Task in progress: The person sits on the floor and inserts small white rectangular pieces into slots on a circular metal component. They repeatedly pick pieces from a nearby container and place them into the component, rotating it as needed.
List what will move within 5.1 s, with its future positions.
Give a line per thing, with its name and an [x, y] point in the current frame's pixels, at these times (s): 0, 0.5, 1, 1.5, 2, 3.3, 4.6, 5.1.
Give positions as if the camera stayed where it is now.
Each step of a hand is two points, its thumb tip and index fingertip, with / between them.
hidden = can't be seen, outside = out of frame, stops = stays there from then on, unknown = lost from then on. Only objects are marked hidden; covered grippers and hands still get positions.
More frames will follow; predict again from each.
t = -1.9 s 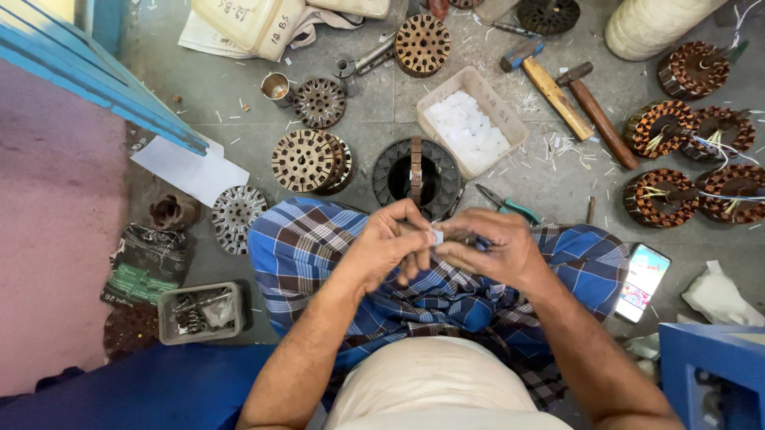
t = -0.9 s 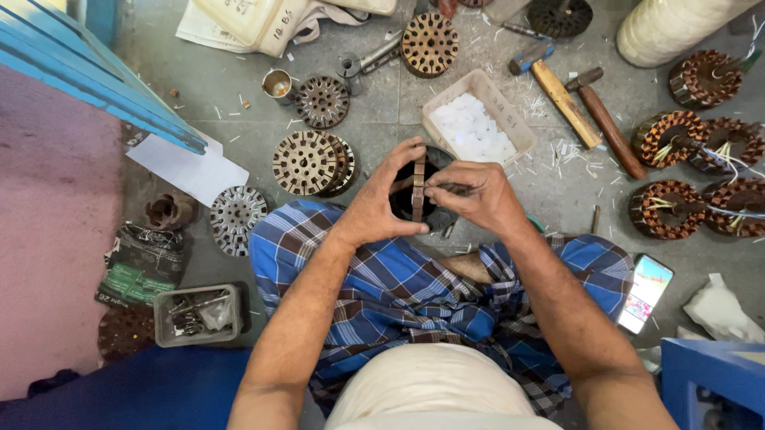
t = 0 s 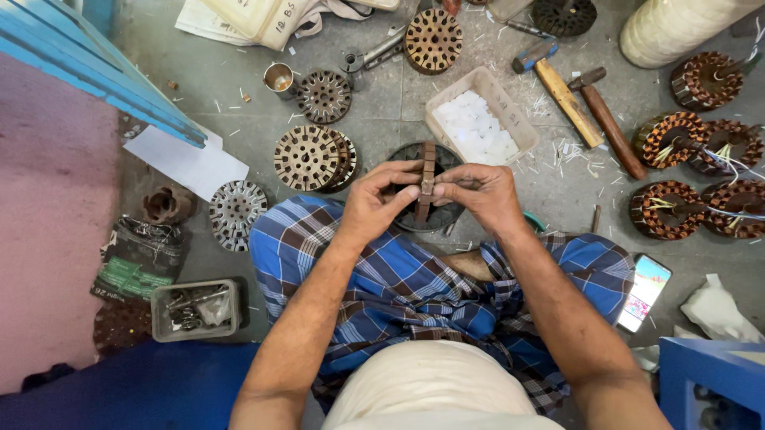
left hand: [416, 192]/[418, 180] [416, 191]/[417, 181] [423, 210]/[415, 183] [423, 213]/[419, 179] [414, 194]/[413, 183] [408, 196]/[413, 184] [425, 235]/[423, 147] [432, 237]/[421, 143]
right hand: [441, 188]/[440, 180] [438, 186]/[437, 179] [440, 196]/[439, 184] [442, 196]/[436, 185] [439, 191]/[436, 181] [439, 195]/[438, 181] [473, 149]/[475, 141] [484, 148]/[489, 140]

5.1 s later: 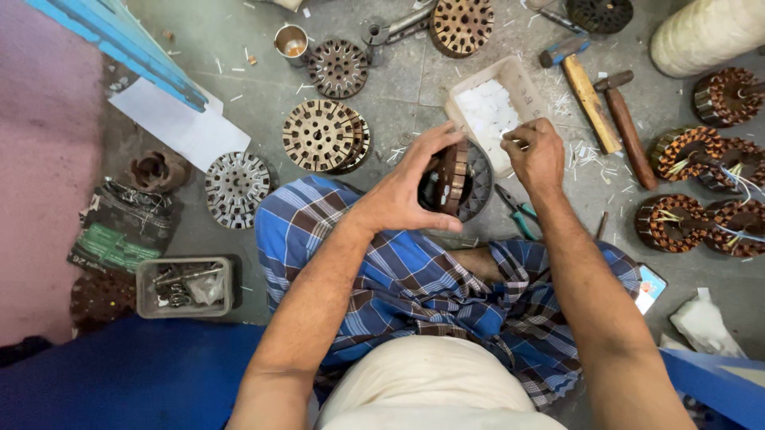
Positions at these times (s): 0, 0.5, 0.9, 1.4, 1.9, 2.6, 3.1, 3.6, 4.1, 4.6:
small white insulation piece: hidden hidden [482, 224] [468, 250] [464, 171] [460, 173] [461, 176] hidden hidden hidden
left hand: [456, 234]/[458, 136] [438, 187]/[430, 150] [472, 235]/[472, 226] [461, 245]/[457, 240] [446, 183]/[449, 167] [448, 182]/[452, 168] [441, 180]/[444, 167] [447, 182]/[449, 172] [446, 185]/[447, 173] [457, 203]/[452, 181]
right hand: [503, 145]/[508, 137] [517, 147]/[530, 125] [490, 233]/[488, 224] [474, 272]/[471, 241] [470, 177]/[473, 167] [464, 179]/[463, 171] [467, 188]/[466, 165] [469, 183]/[466, 175] [467, 185]/[466, 178] [472, 189]/[471, 180]

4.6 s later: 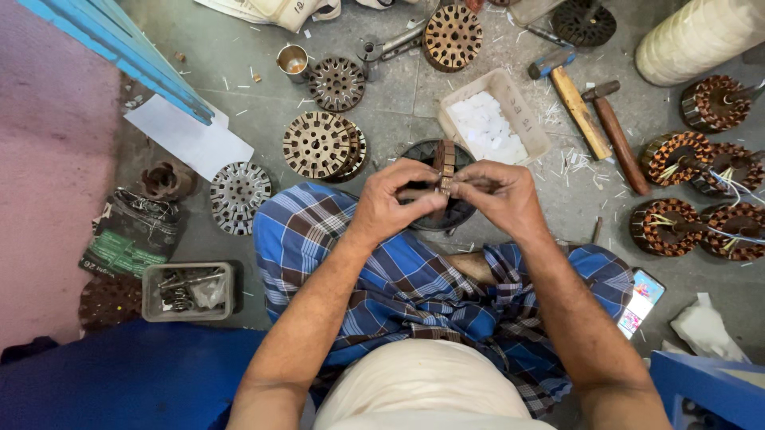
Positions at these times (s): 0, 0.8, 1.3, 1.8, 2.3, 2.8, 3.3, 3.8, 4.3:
small white insulation piece: hidden hidden hidden hidden [497, 179] [468, 232] [461, 246] [461, 178] hidden
left hand: [439, 201]/[434, 179] [437, 200]/[430, 173] [446, 231]/[441, 135] [441, 232]/[444, 143] [435, 187]/[430, 181] [460, 240]/[459, 230] [455, 240]/[452, 240] [453, 226]/[438, 132] [449, 230]/[446, 133]
right hand: [456, 187]/[456, 179] [454, 194]/[448, 178] [490, 155]/[492, 141] [486, 155]/[487, 147] [506, 177]/[506, 169] [476, 242]/[476, 227] [469, 254]/[468, 237] [473, 184]/[471, 173] [459, 186]/[459, 175]

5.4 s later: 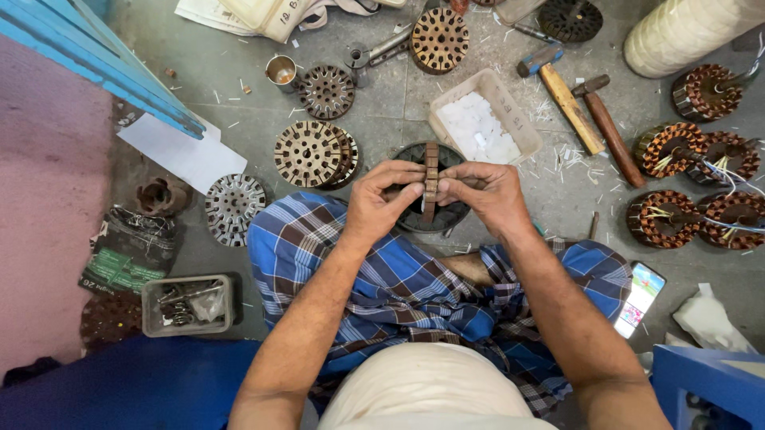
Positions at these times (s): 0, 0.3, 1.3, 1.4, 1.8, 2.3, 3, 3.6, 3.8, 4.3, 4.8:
left hand: [420, 188]/[422, 177] [422, 190]/[424, 181] [431, 199]/[422, 174] [436, 203]/[420, 153] [439, 227]/[434, 138] [438, 229]/[435, 139] [410, 180]/[399, 138] [452, 215]/[451, 203] [443, 221]/[442, 208] [455, 250]/[458, 237] [454, 251]/[455, 245]
right hand: [444, 184]/[442, 178] [445, 183]/[444, 177] [454, 192]/[454, 178] [473, 168]/[474, 156] [477, 162]/[473, 148] [476, 168]/[477, 155] [485, 151]/[493, 149] [500, 138]/[522, 101] [499, 147]/[520, 109] [470, 245]/[473, 223] [465, 251]/[468, 243]

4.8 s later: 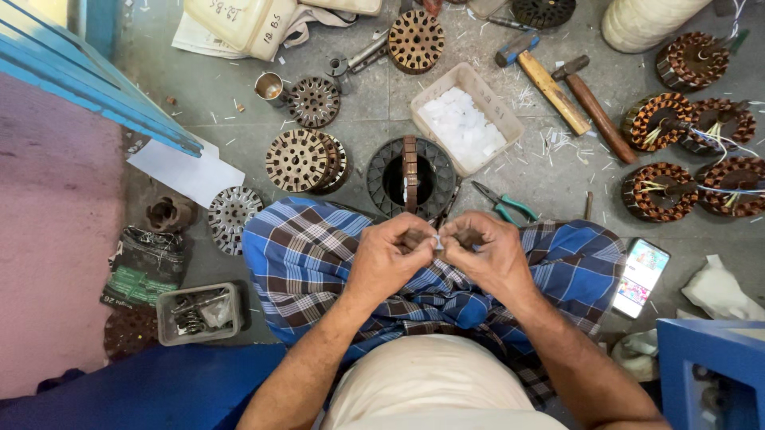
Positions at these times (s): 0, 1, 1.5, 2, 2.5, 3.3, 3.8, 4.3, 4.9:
small white insulation piece: [438, 242] [421, 170] [422, 171] [423, 173] hidden hidden hidden hidden hidden
left hand: [432, 242]/[432, 236] [400, 185]/[401, 171] [402, 184]/[400, 170] [401, 179]/[401, 167] [404, 182]/[402, 170] [411, 200]/[399, 170] [415, 229]/[406, 146] [413, 221]/[390, 135] [427, 224]/[433, 214]
right hand: [445, 242]/[448, 234] [425, 175]/[425, 168] [426, 172]/[424, 165] [430, 178]/[429, 169] [428, 179]/[428, 169] [428, 189]/[422, 173] [466, 159]/[463, 144] [471, 139]/[474, 132] [447, 225]/[446, 207]

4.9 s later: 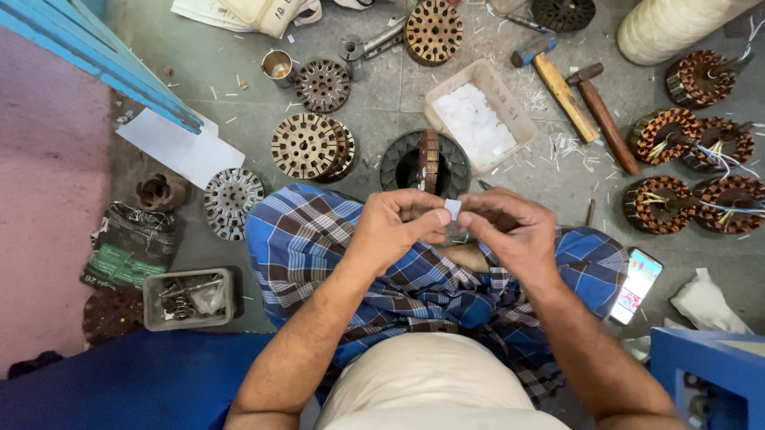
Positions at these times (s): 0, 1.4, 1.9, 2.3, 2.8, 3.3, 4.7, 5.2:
brown slotted metal stator core: [428, 162] [430, 169] [428, 169] [430, 170] [430, 171] [430, 172] [425, 171] [433, 178]
small white insulation piece: [452, 209] [436, 160] [436, 161] [437, 161] [437, 162] hidden hidden hidden
left hand: [445, 215]/[449, 206] [416, 170]/[418, 159] [415, 169]/[418, 159] [418, 170]/[419, 159] [418, 169]/[420, 157] [419, 170]/[420, 159] [416, 173]/[419, 157] [405, 183]/[420, 165]
right hand: [465, 217]/[465, 199] [443, 164]/[443, 158] [442, 168]/[441, 157] [440, 163]/[439, 156] [445, 168]/[441, 161] [443, 168]/[442, 157] [441, 176]/[443, 165] [446, 183]/[445, 167]

